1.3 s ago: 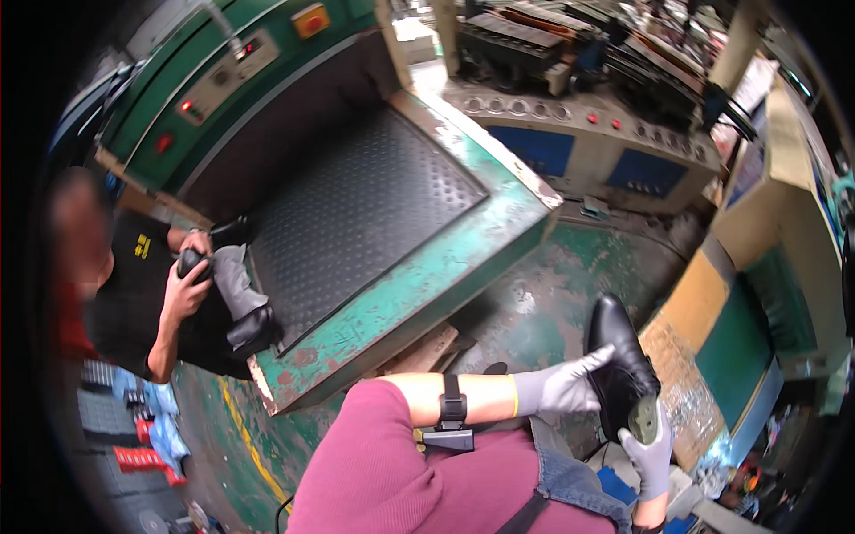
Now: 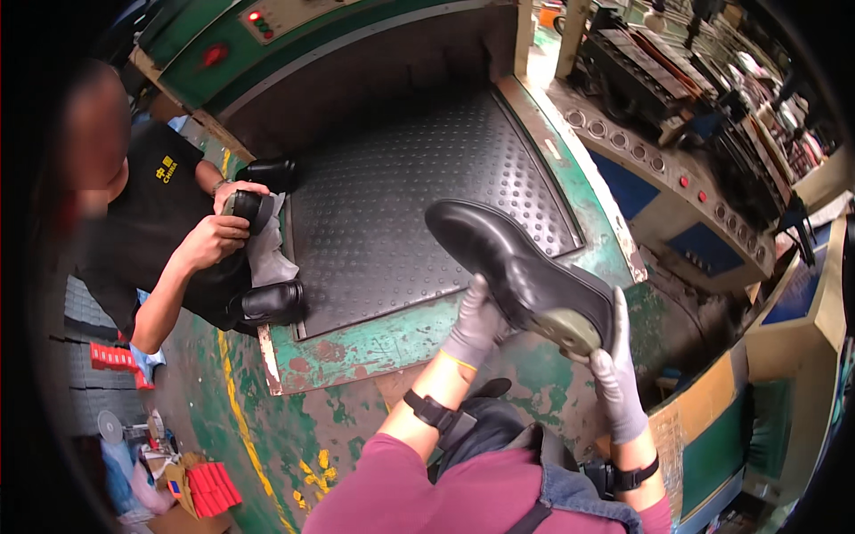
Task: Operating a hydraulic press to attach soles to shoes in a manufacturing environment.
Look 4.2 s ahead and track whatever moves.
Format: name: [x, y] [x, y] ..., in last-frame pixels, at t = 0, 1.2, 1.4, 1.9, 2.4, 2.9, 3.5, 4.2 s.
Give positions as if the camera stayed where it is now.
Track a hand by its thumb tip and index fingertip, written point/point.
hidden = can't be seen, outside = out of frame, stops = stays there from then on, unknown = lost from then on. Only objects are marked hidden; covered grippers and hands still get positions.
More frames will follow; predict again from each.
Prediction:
black leather shoe on a last: [528, 280] [511, 297] [508, 301] [500, 306] [509, 306] [521, 309] [514, 304] [410, 217]
left hand: [470, 278]/[506, 259] [487, 318]/[520, 286] [484, 322]/[518, 286] [476, 325]/[513, 299] [485, 324]/[522, 294] [495, 325]/[529, 298] [485, 319]/[525, 296] [371, 222]/[393, 215]
right hand: [601, 358]/[619, 292] [583, 379]/[617, 309] [580, 380]/[615, 310] [572, 386]/[611, 313] [578, 386]/[614, 316] [582, 390]/[620, 322] [586, 378]/[610, 321] [602, 437]/[595, 432]

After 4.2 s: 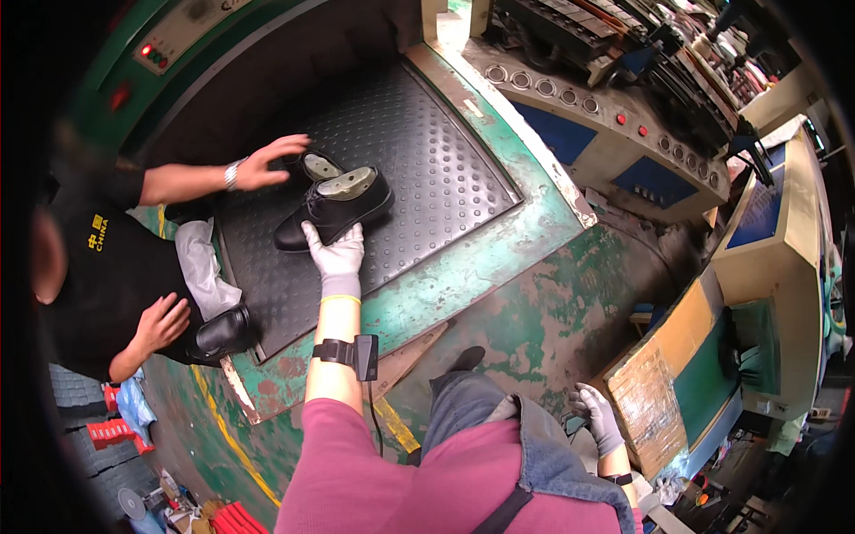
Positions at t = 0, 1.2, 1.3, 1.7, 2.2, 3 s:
black leather shoe on a last: [729, 360] [729, 360] [729, 360] [729, 360] [729, 360] [698, 386]
left hand: [302, 223]/[324, 210] [327, 242]/[323, 229] [420, 236]/[427, 228] [658, 365]/[657, 370] [719, 364]/[727, 342] [703, 364]/[695, 372]
right hand: [586, 391]/[578, 387] [571, 443]/[564, 442] [566, 455]/[560, 453] [566, 460]/[570, 458] [652, 417]/[659, 428] [656, 423]/[662, 435]

